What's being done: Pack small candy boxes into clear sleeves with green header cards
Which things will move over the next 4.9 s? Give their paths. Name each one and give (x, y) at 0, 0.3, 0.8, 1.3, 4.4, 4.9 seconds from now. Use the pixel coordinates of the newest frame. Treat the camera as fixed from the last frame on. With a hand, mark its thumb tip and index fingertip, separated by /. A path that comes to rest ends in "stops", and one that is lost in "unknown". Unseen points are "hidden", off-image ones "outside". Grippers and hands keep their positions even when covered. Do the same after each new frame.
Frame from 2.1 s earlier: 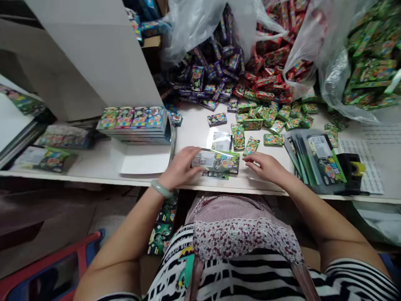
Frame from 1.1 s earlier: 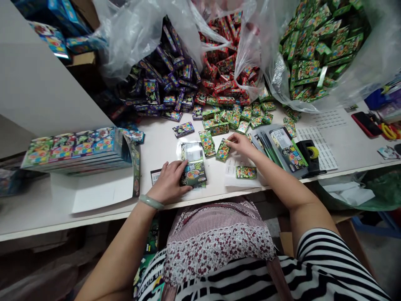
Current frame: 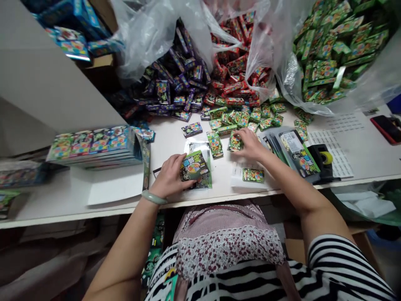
clear sleeve with green header card: (187, 167) (189, 168) (192, 169) (193, 170) (192, 179) (193, 178)
small green candy box: (236, 141) (218, 152) (216, 162) (219, 156) hidden hidden
right hand: (232, 154)/(231, 136) (219, 168)/(211, 145) (217, 178)/(208, 153) (218, 171)/(213, 149) (149, 174)/(149, 176) unknown

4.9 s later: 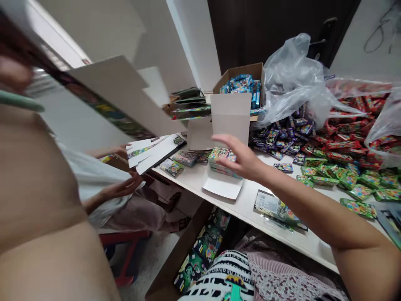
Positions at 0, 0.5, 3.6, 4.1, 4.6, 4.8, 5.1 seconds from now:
right hand: (216, 160)/(209, 144) (279, 118)/(284, 97) (295, 166)/(294, 167) (331, 167)/(318, 161) unknown

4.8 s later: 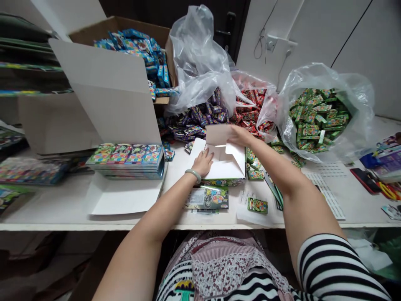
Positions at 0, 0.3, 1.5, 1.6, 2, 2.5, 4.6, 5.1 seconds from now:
white folding carton with printed sides: (219, 161) (220, 165) (221, 165) (222, 165) (238, 163) outside outside outside
left hand: (212, 162)/(213, 154) (212, 163)/(212, 154) (211, 160)/(208, 150) (210, 159)/(208, 149) (226, 130)/(224, 121) unknown
right hand: (228, 142)/(225, 127) (227, 154)/(226, 153) (228, 156)/(224, 144) (228, 152)/(227, 143) (281, 121)/(273, 120) (271, 150)/(264, 151) (233, 178)/(230, 179) (227, 193)/(224, 193)

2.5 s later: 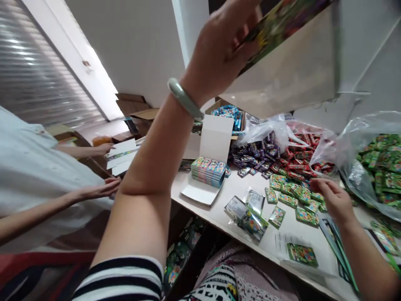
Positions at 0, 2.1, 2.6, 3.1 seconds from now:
white folding carton with printed sides: (285, 63) (186, 102) stops
right hand: (317, 180)/(310, 180) (276, 200)/(274, 203) (268, 211)/(265, 213) (268, 212)/(266, 214)

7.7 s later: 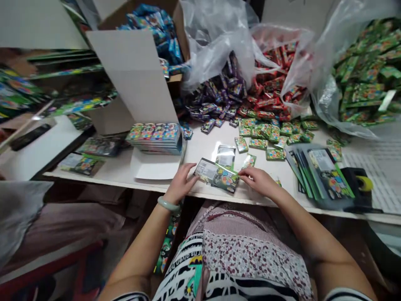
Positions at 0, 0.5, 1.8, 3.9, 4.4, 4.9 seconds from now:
clear sleeve with green header card: (217, 175) (221, 176) (216, 165) (213, 172) (211, 175) (205, 171)
small green candy box: (248, 163) (248, 163) (255, 158) (258, 161) stops
left hand: (198, 173)/(197, 164) (218, 188)/(226, 164) (218, 179)/(219, 153) (219, 181)/(218, 159) (218, 183)/(217, 158) (236, 168)/(235, 158)
right hand: (238, 176)/(235, 176) (238, 182)/(237, 169) (248, 157)/(250, 150) unknown

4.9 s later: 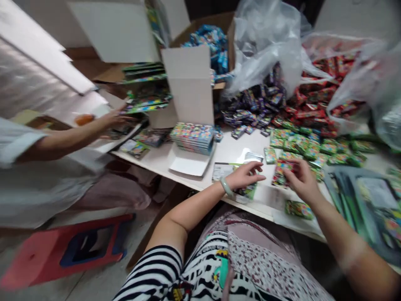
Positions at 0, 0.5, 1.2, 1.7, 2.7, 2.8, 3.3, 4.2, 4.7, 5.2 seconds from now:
clear sleeve with green header card: (232, 178) (232, 178) (243, 174) (247, 174) (242, 168) (243, 171) (247, 171) (252, 177) (246, 171) (242, 164)
small red candy box: (282, 173) (268, 169) (271, 168) (265, 174) hidden hidden hidden hidden hidden hidden
small red candy box: hidden hidden hidden hidden (299, 131) (299, 140) (295, 166) (270, 181) hidden hidden
left hand: (265, 180)/(263, 169) (265, 171)/(259, 171) (244, 185)/(247, 161) (247, 187)/(251, 163) (241, 180)/(246, 159) (243, 182)/(247, 160) (246, 184)/(249, 162) (250, 189)/(256, 164) (247, 185)/(250, 161) (243, 178)/(244, 154)
right hand: (279, 168)/(282, 162) (266, 184)/(267, 158) (271, 181)/(267, 163) (261, 191)/(263, 165) (299, 132)/(299, 133) (299, 144)/(299, 139) (294, 171)/(302, 157) (267, 191)/(262, 169) (272, 160)/(267, 153) (257, 119)/(254, 120)

